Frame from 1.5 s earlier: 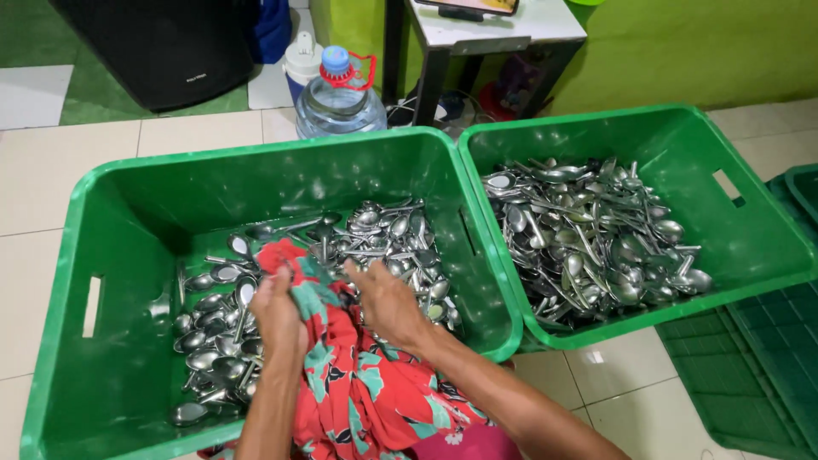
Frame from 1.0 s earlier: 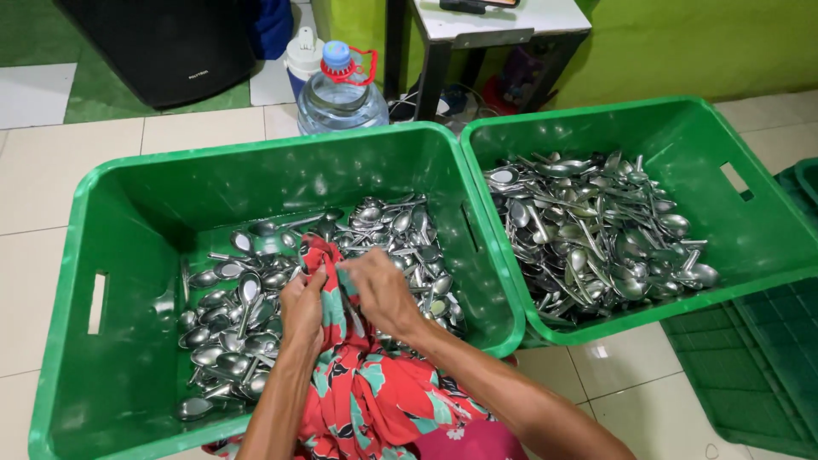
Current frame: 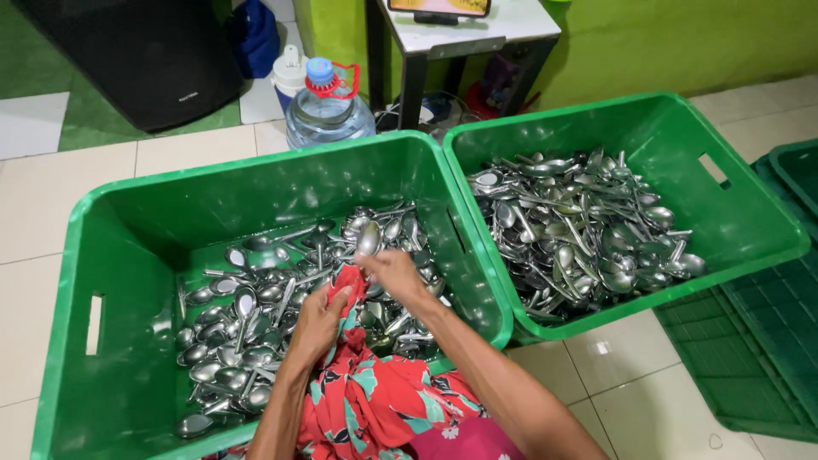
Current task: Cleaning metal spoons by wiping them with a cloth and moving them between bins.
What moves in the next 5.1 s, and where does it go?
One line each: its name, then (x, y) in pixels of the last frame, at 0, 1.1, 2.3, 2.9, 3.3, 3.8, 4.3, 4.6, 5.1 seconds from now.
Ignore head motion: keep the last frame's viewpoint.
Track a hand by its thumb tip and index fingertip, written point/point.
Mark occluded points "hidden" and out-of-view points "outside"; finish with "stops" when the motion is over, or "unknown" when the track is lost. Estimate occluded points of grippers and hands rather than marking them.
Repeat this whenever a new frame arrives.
red floral cloth: (364, 383) (354, 389) (364, 393) (359, 390) (358, 394) (350, 386) (345, 393) (343, 393) (338, 383)
metal spoon: (367, 243) (535, 163) hidden hidden hidden hidden hidden hidden hidden
metal spoon: hidden hidden hidden hidden hidden (331, 253) (327, 281) (326, 283) (319, 286)
left hand: (349, 293)/(353, 307) (315, 293)/(313, 301) (332, 293)/(335, 306) (330, 300)/(329, 307) (322, 288)/(319, 302) (301, 287)/(303, 299) (313, 293)/(312, 284) (320, 292)/(320, 290) (270, 289)/(266, 290)
right hand: (363, 254)/(364, 268) (401, 224)/(414, 224) (352, 274)/(344, 270) (396, 222)/(398, 221) (382, 196)/(382, 192) (364, 261)/(364, 255) (335, 290)/(329, 288) (336, 289)/(331, 293) (352, 281)/(350, 283)

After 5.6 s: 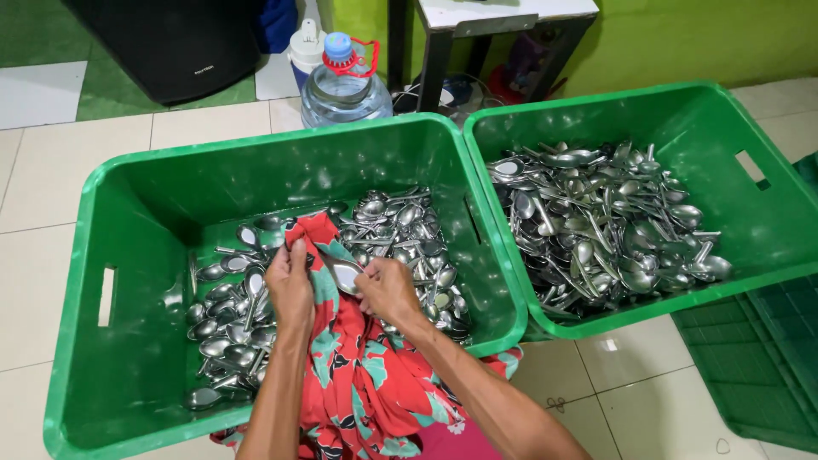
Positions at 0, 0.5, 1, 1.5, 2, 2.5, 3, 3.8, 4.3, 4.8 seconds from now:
red floral cloth: (355, 358) (367, 372) (375, 378) (356, 351) (365, 368) (376, 376) (369, 361) (356, 350) (368, 362) (370, 366)
metal spoon: (340, 272) (345, 254) (379, 254) (348, 226) (339, 265) (378, 247) (417, 233) (355, 258) (348, 277) (343, 263)
left hand: (294, 244)/(300, 239) (337, 257)/(339, 271) (370, 290)/(369, 282) (283, 246)/(300, 249) (332, 255)/(340, 262) (373, 281)/(371, 310) (324, 261)/(323, 293) (284, 260)/(293, 273) (324, 259)/(332, 263) (313, 257)/(327, 272)
right hand: (358, 280)/(363, 283) (366, 267)/(364, 277) (376, 239)/(371, 250) (378, 254)/(370, 271) (352, 274)/(355, 285) (382, 235)/(380, 250) (410, 228)/(405, 227) (382, 266)/(390, 268) (364, 271)/(355, 264) (357, 285)/(354, 272)

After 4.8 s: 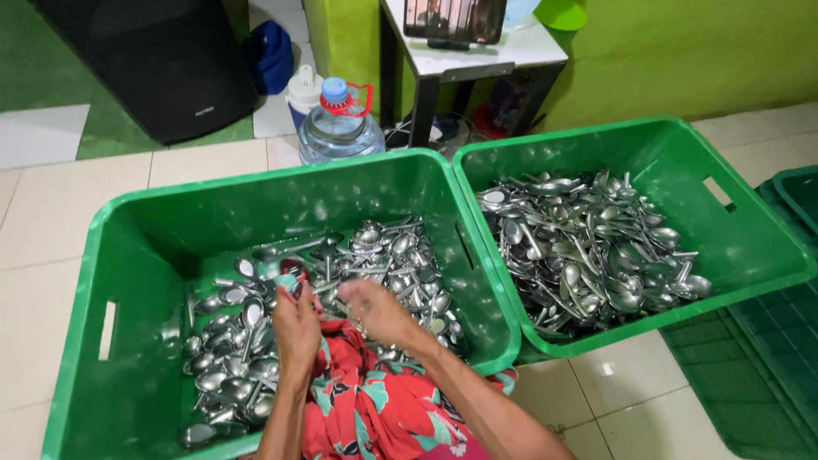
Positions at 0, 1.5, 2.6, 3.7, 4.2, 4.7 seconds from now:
red floral cloth: (364, 396) (357, 387) (357, 389) (353, 385) (348, 364) (339, 346)
left hand: (305, 290)/(319, 304) (284, 291)/(295, 314) (283, 289)/(293, 313) (279, 292)/(292, 324) (292, 289)/(303, 323) (295, 285)/(303, 321)
right hand: (349, 315)/(345, 303) (349, 297)/(337, 287) (462, 218)/(427, 217) (342, 337)/(337, 328) (375, 336)/(353, 324) (356, 331)/(338, 309)

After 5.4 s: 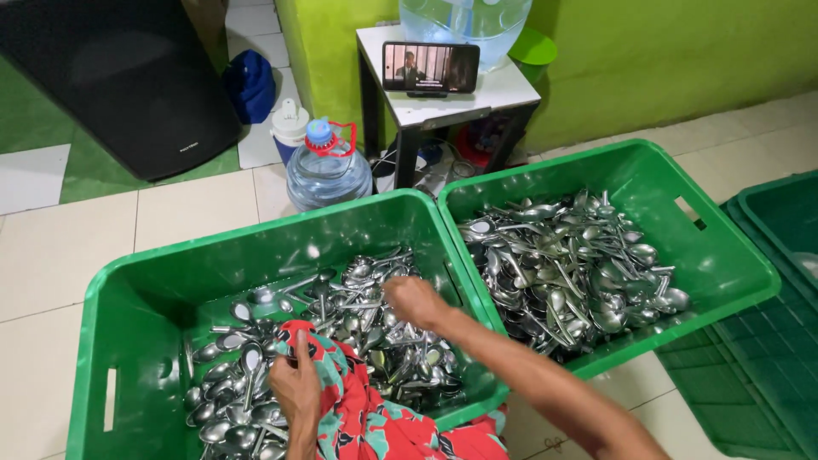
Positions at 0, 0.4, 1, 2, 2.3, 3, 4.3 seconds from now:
red floral cloth: (358, 409) (367, 419) (360, 427) (362, 432) (358, 434) (358, 435) (373, 425)
metal spoon: hidden hidden (349, 363) (345, 381) (342, 382) (335, 375) hidden
left hand: (302, 336)/(310, 366) (299, 337)/(318, 360) (317, 338)/(318, 355) (304, 337)/(311, 348) (292, 332)/(303, 364) (278, 336)/(302, 372) (335, 335)/(347, 347)
right hand: (397, 293)/(392, 293) (400, 309)/(400, 321) (354, 367)/(346, 368) (361, 379)/(353, 384) (352, 376)/(367, 386) (344, 383)/(360, 403) (367, 337)/(361, 329)

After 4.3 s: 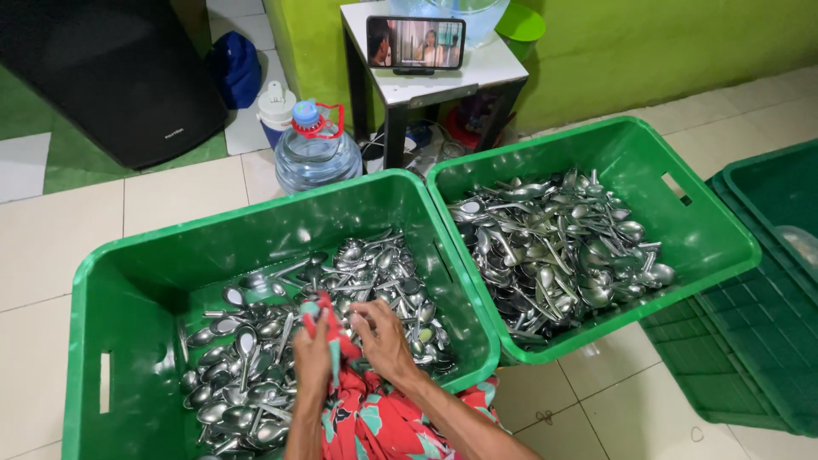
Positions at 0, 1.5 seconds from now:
red floral cloth: (364, 402) (356, 419)
left hand: (325, 316)/(337, 327) (303, 326)/(315, 352)
right hand: (355, 317)/(350, 309) (347, 333)/(324, 312)

